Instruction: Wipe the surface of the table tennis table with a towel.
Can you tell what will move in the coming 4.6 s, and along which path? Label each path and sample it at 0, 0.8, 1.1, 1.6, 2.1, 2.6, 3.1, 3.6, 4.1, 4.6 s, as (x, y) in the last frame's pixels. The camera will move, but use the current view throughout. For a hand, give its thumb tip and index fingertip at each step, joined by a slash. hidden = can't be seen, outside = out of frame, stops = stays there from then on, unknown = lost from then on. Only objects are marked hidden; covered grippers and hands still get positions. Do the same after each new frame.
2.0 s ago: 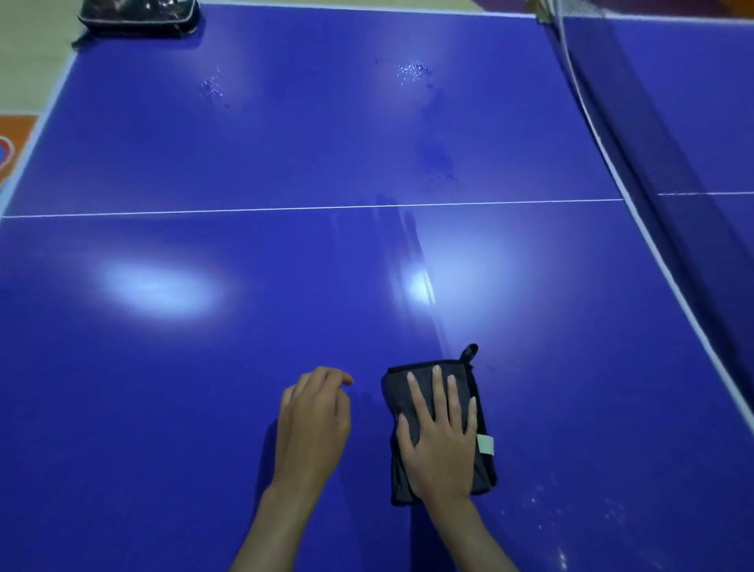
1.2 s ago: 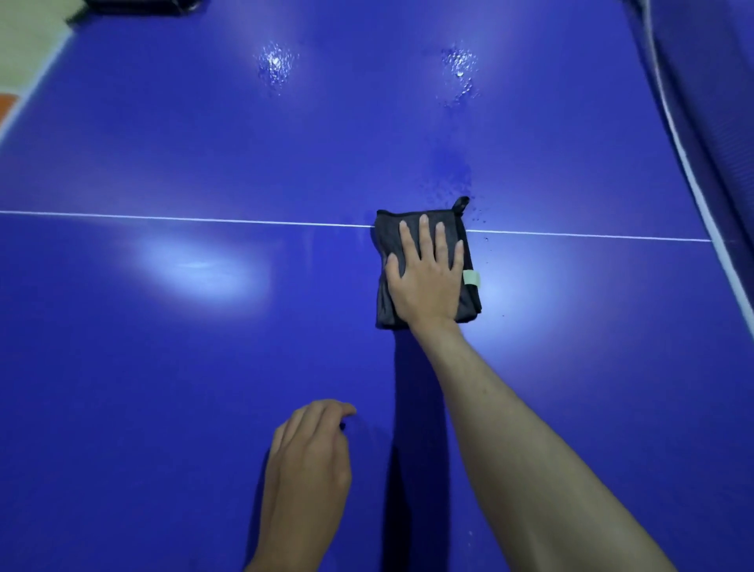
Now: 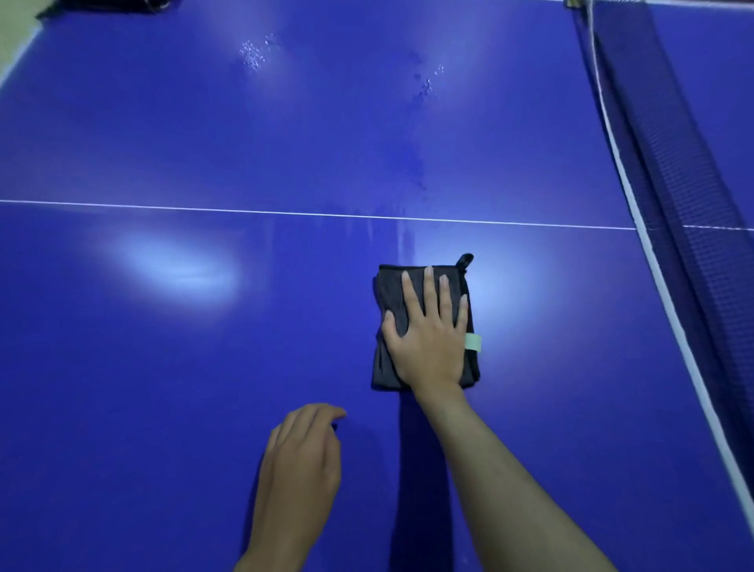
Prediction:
folded dark gray towel: (424, 327) (456, 416) (473, 519) (483, 295) (492, 302) (547, 510) (547, 333) (540, 267) (617, 498) (622, 429)
left hand: (323, 435)/(341, 421) (364, 485)/(373, 461) (370, 518)/(381, 490) (421, 407)/(437, 387) (442, 432)/(459, 411) (453, 538)/(467, 517) (481, 429)/(498, 415) (496, 428)/(514, 410) (534, 482)/(544, 459) (546, 401)/(532, 381)
right hand: (395, 314)/(412, 276) (425, 400)/(444, 359) (438, 493)/(466, 443) (454, 278)/(469, 248) (466, 286)/(478, 258) (507, 488)/(538, 442) (520, 316)/(531, 281) (516, 260)/(521, 230) (581, 479)/(599, 432) (587, 411)/(602, 366)

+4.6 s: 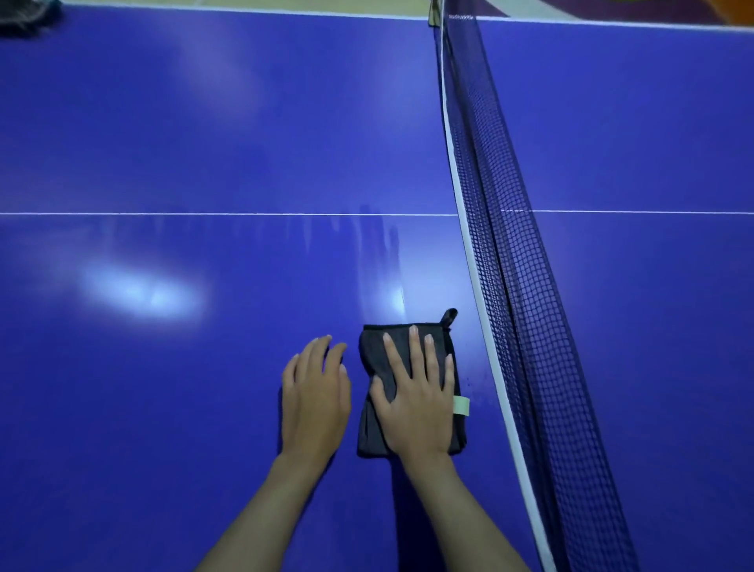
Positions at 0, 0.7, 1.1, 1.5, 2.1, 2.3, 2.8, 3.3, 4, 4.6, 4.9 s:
folded dark gray towel: (410, 389) (413, 248) (444, 374) (457, 326) (463, 233) (458, 262) (459, 275) (467, 292) outside outside (474, 544)
left hand: (334, 367)/(335, 352) (349, 348)/(337, 321) (348, 345)/(334, 322) (347, 348)/(334, 326) (350, 346)/(337, 320) (347, 347)/(334, 322) (348, 349)/(336, 325) (358, 344)/(343, 316) (371, 521)/(369, 469) outside outside/(294, 548)
right hand: (382, 376)/(396, 334) (392, 241)/(399, 214) (418, 365)/(432, 325) (428, 318)/(440, 280) (434, 228)/(442, 202) (433, 257)/(440, 228) (432, 268)/(442, 239) (443, 286)/(449, 255) (481, 571)/(499, 515) outside (437, 525)/(455, 475)

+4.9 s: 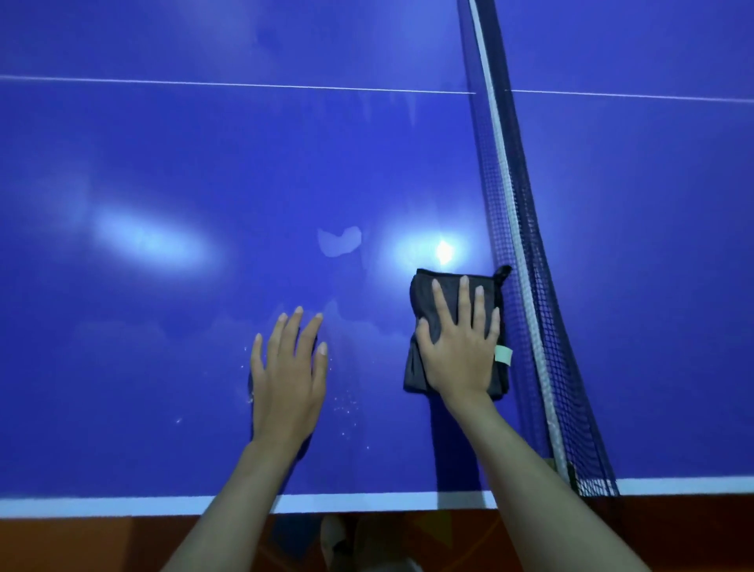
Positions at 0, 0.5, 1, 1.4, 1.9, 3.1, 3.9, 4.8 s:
folded dark gray towel: (457, 334) (446, 244) (404, 435) (386, 456) (371, 271) (308, 419) (308, 267) (232, 415)
left hand: (317, 348)/(312, 322) (308, 354)/(304, 329) (270, 414)/(267, 381) (235, 397)/(229, 363) (243, 388)/(232, 354) (170, 381)/(167, 346) (183, 374)/(177, 341) (93, 390)/(88, 354)
right hand: (427, 321)/(444, 285) (417, 239)/(423, 206) (371, 430)/(383, 383) (352, 442)/(369, 396) (342, 262)/(351, 228) (276, 407)/(287, 361) (280, 260)/(288, 226) (201, 403)/(214, 356)

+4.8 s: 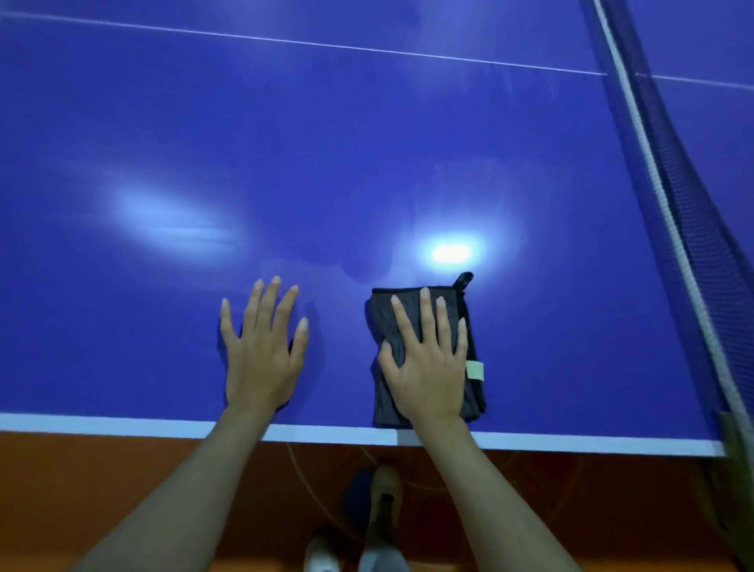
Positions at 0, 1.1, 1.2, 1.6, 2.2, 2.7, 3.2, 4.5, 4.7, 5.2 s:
folded dark gray towel: (425, 355) (361, 368) (346, 410) (343, 347) (328, 214) (266, 407) (294, 313) (318, 400) (382, 398) (569, 398)
left hand: (297, 323)/(286, 289) (279, 319)/(275, 291) (250, 324)/(250, 295) (202, 336)/(196, 302) (210, 337)/(205, 305) (198, 331)/(195, 301) (204, 335)/(198, 305) (210, 345)/(205, 304) (263, 363)/(260, 325) (445, 367)/(433, 335)
right hand: (391, 343)/(405, 298) (329, 360)/(340, 316) (314, 403)/(327, 358) (311, 334)/(325, 291) (298, 203)/(310, 174) (235, 394)/(253, 351) (263, 294)/(282, 257) (285, 398)/(297, 350) (351, 394)/(363, 348) (535, 390)/(547, 345)

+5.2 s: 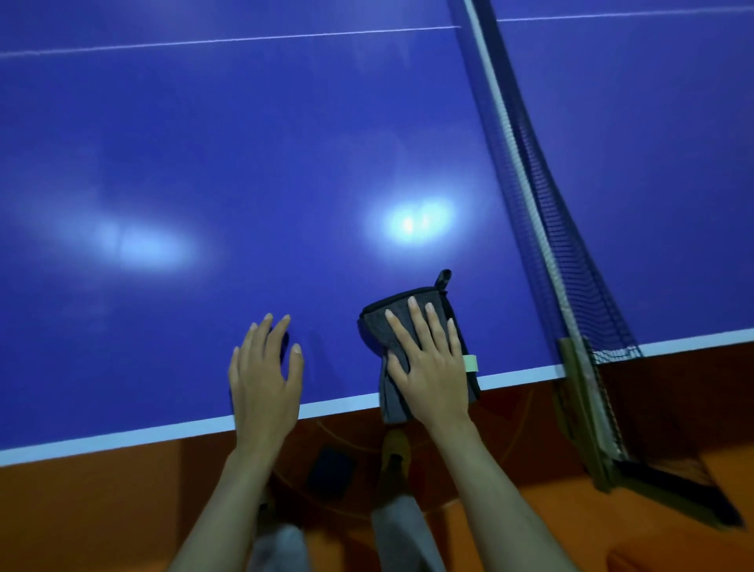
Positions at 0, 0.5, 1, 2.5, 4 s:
folded dark gray towel: (422, 354) (522, 334) (501, 288) (255, 256) (333, 197)
left hand: (294, 348)/(285, 320) (382, 322)/(375, 297) (295, 319)/(293, 289) (159, 275)/(158, 247) (177, 232)/(181, 215)
right hand: (393, 352)/(399, 310) (496, 326)/(508, 288) (472, 277)/(489, 244) (232, 252)/(231, 213) (308, 190)/(317, 158)

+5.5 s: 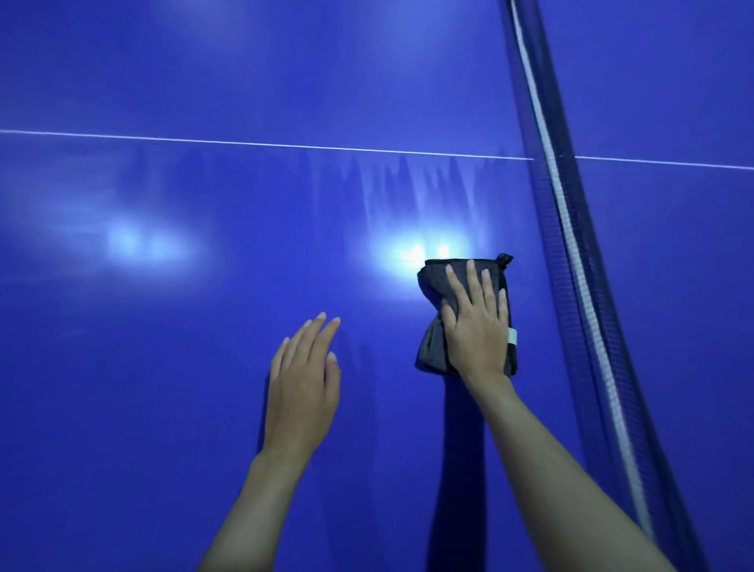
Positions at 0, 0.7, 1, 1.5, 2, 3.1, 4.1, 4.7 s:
folded dark gray towel: (468, 316) (544, 262) (452, 264) (235, 280) (166, 229) (528, 225) (282, 181) (160, 216)
left hand: (327, 358)/(332, 326) (373, 304)/(375, 278) (323, 305)/(321, 276) (119, 342)/(139, 319) (43, 341)/(70, 321) (334, 290)/(350, 284) (156, 275)/(182, 272) (28, 312)/(63, 302)
right hand: (450, 304)/(456, 269) (517, 246)/(528, 217) (426, 251)/(435, 219) (203, 269)/(213, 232) (131, 219)/(135, 186) (507, 207)/(519, 182) (249, 168)/(256, 141) (135, 217)/(116, 199)

